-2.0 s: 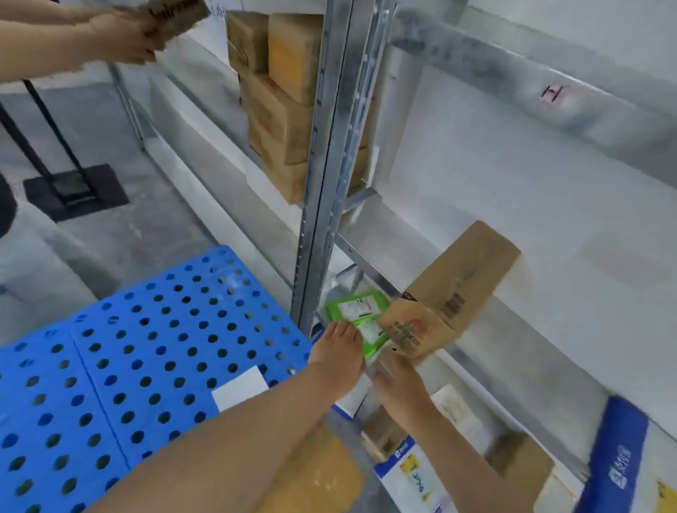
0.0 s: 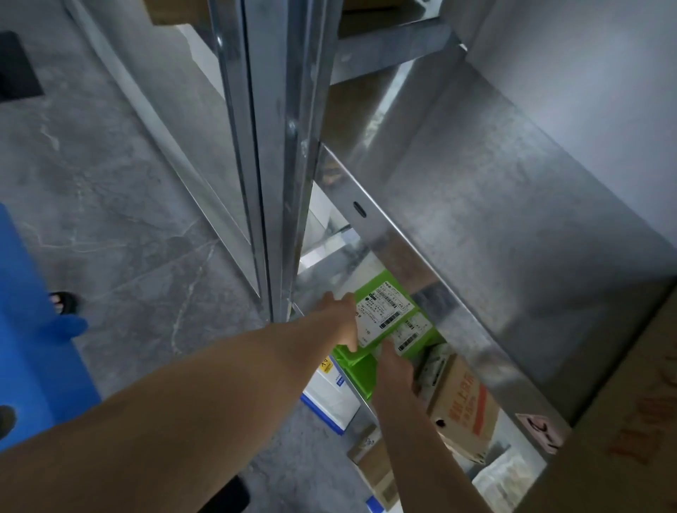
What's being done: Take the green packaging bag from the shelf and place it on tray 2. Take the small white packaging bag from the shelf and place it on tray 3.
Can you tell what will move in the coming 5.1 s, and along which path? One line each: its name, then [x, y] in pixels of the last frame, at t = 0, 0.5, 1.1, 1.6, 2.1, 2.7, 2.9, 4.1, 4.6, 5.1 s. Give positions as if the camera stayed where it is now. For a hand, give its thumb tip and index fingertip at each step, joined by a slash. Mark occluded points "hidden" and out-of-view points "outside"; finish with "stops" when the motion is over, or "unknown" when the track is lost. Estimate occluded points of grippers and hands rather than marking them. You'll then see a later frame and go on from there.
green packaging bag with shipping label: [379, 317] [372, 316] [343, 371] outside hidden hidden hidden hidden hidden hidden
left hand: [348, 350]/[346, 308] [353, 293]/[347, 298] [304, 332]/[309, 329] unknown

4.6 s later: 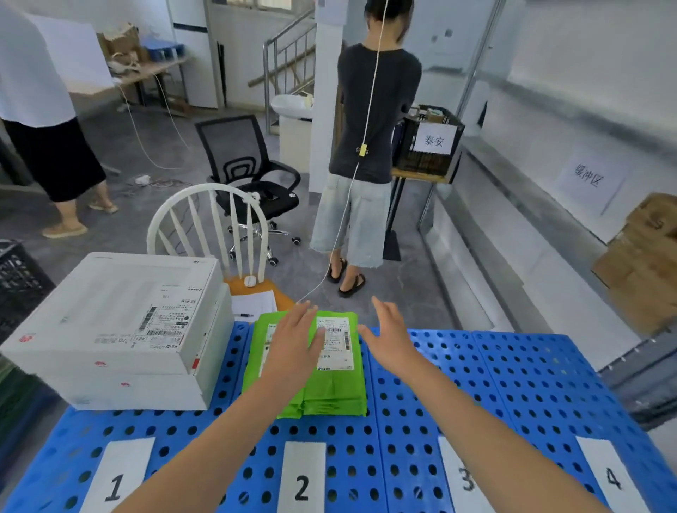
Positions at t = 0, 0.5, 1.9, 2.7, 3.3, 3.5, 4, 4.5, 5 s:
left hand: [321, 325]/[314, 303] [667, 341]/[664, 289] unknown
right hand: [359, 322]/[374, 295] [662, 365]/outside unknown

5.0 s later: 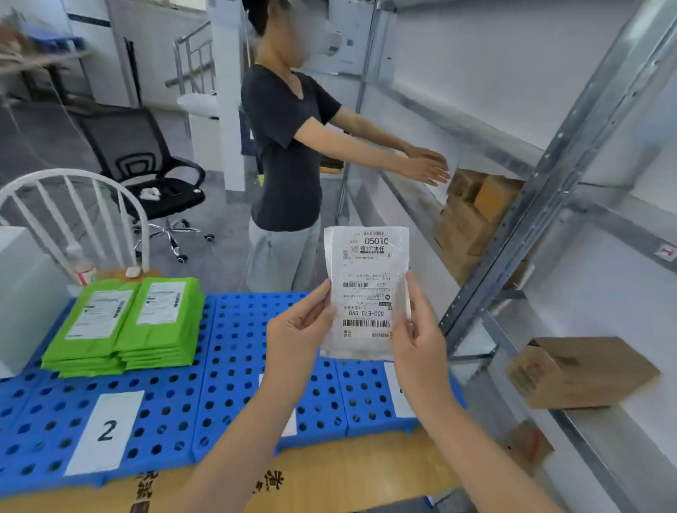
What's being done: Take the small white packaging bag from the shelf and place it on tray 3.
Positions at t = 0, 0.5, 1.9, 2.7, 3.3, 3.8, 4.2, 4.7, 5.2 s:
small white packaging bag marked 05010: [366, 293] [259, 294] [257, 320] [257, 320] hidden hidden hidden hidden hidden
left hand: [335, 313]/[330, 285] [237, 315]/[237, 291] [245, 294]/[243, 280] [467, 380]/[467, 340] unknown
right hand: [396, 311]/[407, 271] [280, 304]/[285, 278] [297, 292]/[307, 279] [518, 410]/[549, 377] unknown

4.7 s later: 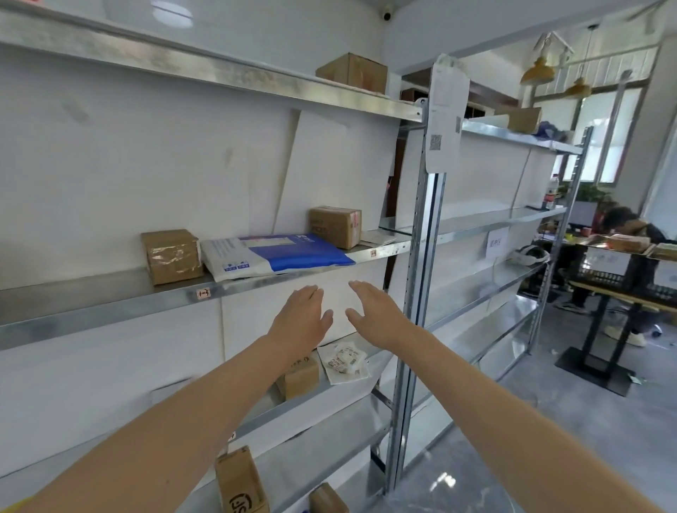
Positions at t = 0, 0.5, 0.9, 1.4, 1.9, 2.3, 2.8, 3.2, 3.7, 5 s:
small white packaging bag marked 06014: [345, 361] [345, 361] [345, 361] [345, 361] [345, 361] [345, 361] [349, 359] [345, 362] [347, 362] [321, 381]
left hand: [331, 307]/[321, 283] [348, 308]/[342, 293] [338, 322]/[331, 308] [346, 324]/[339, 312] [349, 326]/[342, 320] [346, 333]/[338, 330] [347, 344]/[338, 349] [340, 354]/[329, 355] [338, 353]/[336, 348] [305, 376]/[304, 359]
right hand: [348, 308]/[351, 279] [368, 308]/[371, 287] [356, 318]/[357, 299] [362, 317]/[361, 302] [366, 324]/[366, 312] [364, 341]/[362, 334] [362, 354]/[357, 344] [354, 347]/[355, 344] [355, 355]/[353, 343] [330, 365]/[328, 361]

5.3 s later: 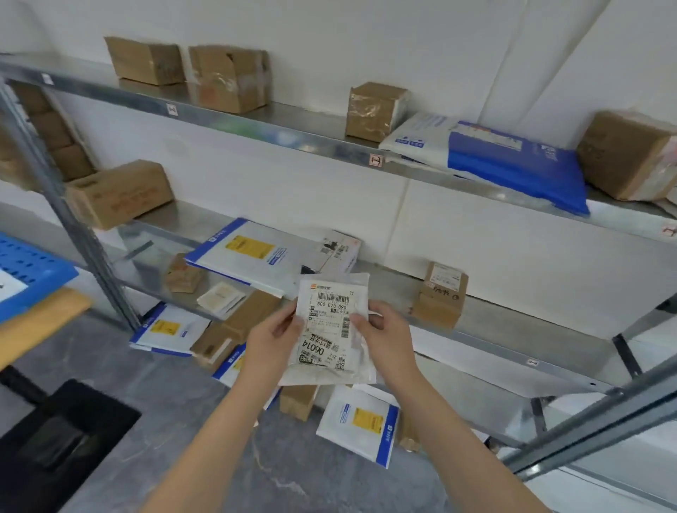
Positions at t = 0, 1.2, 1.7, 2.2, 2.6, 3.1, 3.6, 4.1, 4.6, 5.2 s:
small white packaging bag marked 06014: [328, 328] outside outside outside outside outside outside outside outside outside
left hand: [302, 318]/[303, 295] outside outside outside outside unknown
right hand: [355, 316]/[356, 306] outside outside outside outside outside outside outside outside outside

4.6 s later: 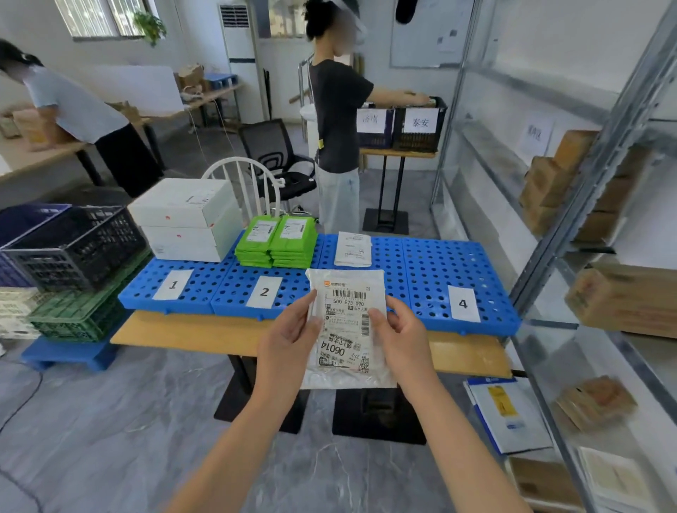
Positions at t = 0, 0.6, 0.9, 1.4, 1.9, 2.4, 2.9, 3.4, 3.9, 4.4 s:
small white packaging bag marked 06014: [346, 328] [340, 293] [315, 265] [274, 235] [283, 226] [324, 203] [358, 202] [353, 202] [352, 207] [349, 227]
left hand: [323, 319]/[318, 290] [320, 285]/[316, 263] [297, 260]/[293, 241] [261, 233]/[260, 215] [271, 225]/[269, 207] [310, 205]/[307, 188] [342, 203]/[338, 188] [339, 202]/[337, 187] [338, 209]/[339, 197] [335, 220]/[338, 216]
right hand: [372, 308]/[371, 296] [365, 279]/[366, 269] [340, 253]/[341, 244] [299, 228]/[299, 219] [306, 219]/[307, 210] [342, 198]/[340, 191] [371, 199]/[370, 193] [367, 201]/[365, 195] [368, 205]/[367, 199] [361, 225]/[363, 224]

